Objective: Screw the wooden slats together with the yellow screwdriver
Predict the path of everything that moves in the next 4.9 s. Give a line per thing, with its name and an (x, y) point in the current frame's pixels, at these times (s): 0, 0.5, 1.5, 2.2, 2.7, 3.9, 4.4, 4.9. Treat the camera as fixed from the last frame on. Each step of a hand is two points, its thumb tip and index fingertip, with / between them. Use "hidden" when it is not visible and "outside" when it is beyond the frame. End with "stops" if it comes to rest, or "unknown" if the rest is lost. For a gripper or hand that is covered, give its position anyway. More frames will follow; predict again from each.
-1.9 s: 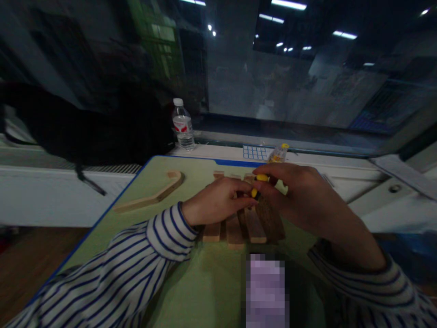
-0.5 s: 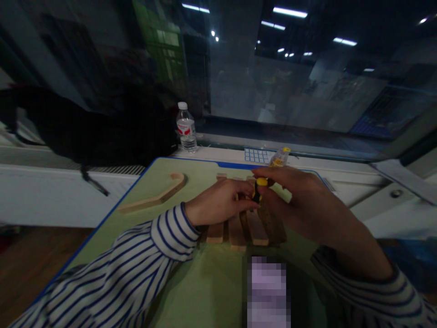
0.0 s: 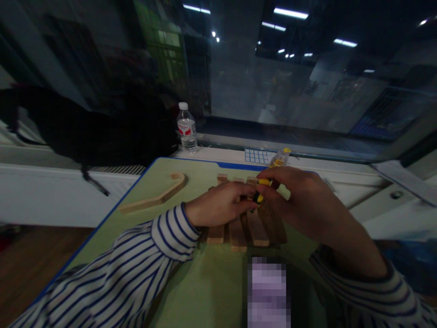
left hand: (258, 207)/(261, 205) (257, 209)/(261, 204) (257, 207)/(259, 206) (251, 213)/(250, 215) (258, 247)/(263, 250) stops

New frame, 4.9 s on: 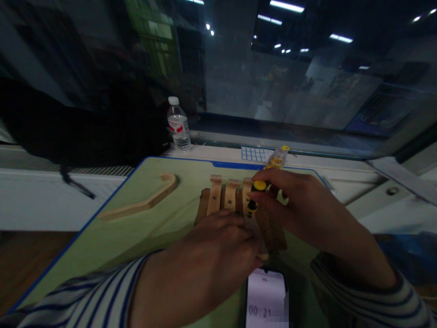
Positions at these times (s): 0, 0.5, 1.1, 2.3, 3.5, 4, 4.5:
left hand: (258, 257)/(262, 261) (249, 234)/(241, 248) (254, 231)/(229, 234) (256, 208)/(258, 206) stops
right hand: (256, 194)/(252, 187) (255, 196)/(254, 191) (253, 197)/(253, 191) (256, 195)/(259, 177) (264, 192)/(256, 185) (263, 191)/(257, 184) (264, 194)/(249, 185)

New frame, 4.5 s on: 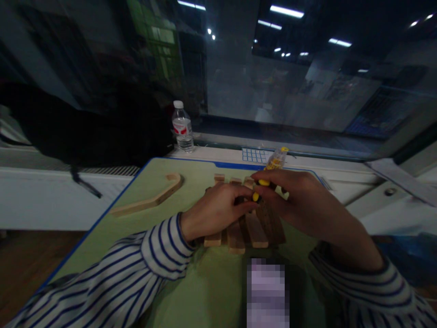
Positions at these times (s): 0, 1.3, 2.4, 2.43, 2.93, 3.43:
left hand: (256, 205)/(259, 205) (255, 204)/(257, 205) (256, 206)/(256, 205) (257, 206)/(257, 205) (255, 206)/(258, 206) (252, 238)/(252, 244)

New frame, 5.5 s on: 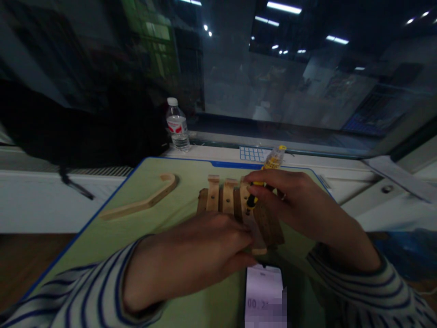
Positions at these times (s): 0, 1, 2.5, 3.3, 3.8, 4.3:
left hand: (258, 258)/(259, 259) (260, 249)/(261, 258) (259, 252)/(255, 258) (258, 249)/(254, 259) (261, 250)/(260, 259) (261, 251)/(259, 260)

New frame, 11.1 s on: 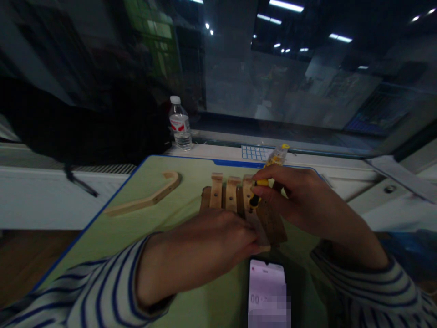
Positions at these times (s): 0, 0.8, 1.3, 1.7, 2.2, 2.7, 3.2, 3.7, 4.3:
right hand: (258, 190)/(254, 185) (256, 192)/(254, 186) (255, 192)/(255, 186) (255, 193)/(256, 187) (254, 192)/(257, 187) (252, 190)/(247, 183) (263, 190)/(245, 182) (261, 189)/(249, 183) (256, 189)/(252, 179)

